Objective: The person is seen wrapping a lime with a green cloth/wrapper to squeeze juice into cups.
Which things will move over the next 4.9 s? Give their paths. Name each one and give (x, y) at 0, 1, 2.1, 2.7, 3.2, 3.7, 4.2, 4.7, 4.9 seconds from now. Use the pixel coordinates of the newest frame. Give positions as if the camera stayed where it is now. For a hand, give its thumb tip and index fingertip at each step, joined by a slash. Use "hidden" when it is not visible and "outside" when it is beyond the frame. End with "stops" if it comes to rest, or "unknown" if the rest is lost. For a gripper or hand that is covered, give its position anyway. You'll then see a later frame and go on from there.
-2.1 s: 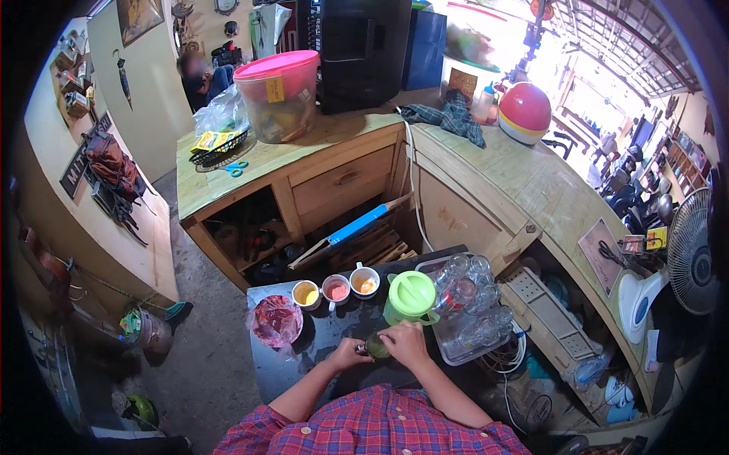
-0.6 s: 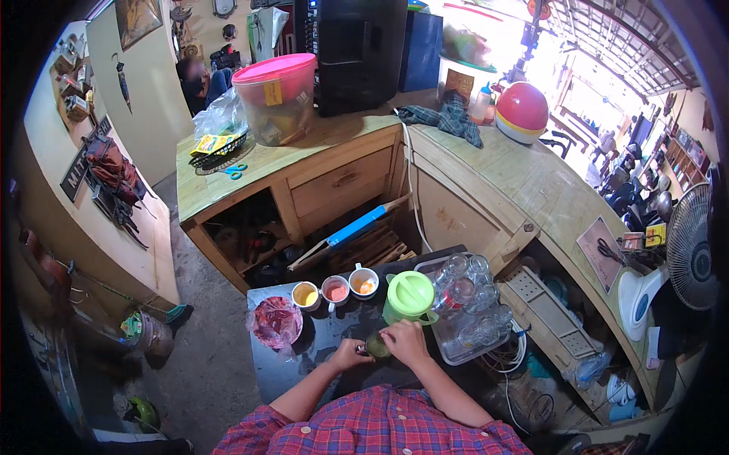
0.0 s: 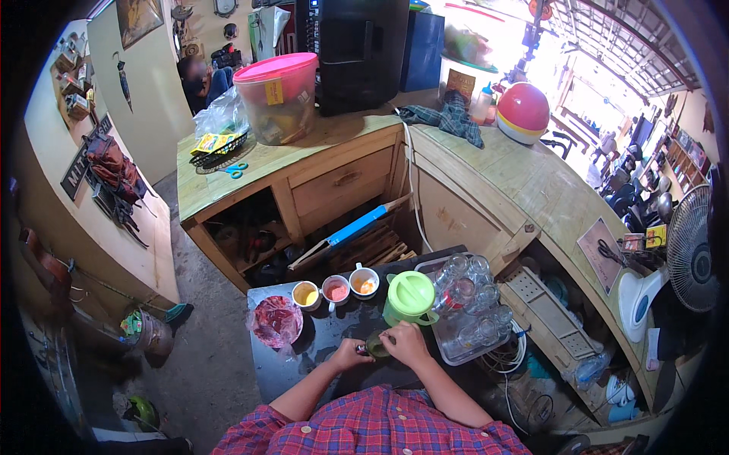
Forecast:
right hand: (384, 337)/(386, 334) (381, 338)/(384, 336) (382, 336)/(385, 334) (388, 341)/(389, 337) (391, 357)/(390, 353) (385, 360)/(384, 356) (386, 349)/(389, 348) (373, 336)/(375, 334) (376, 336)/(377, 335)

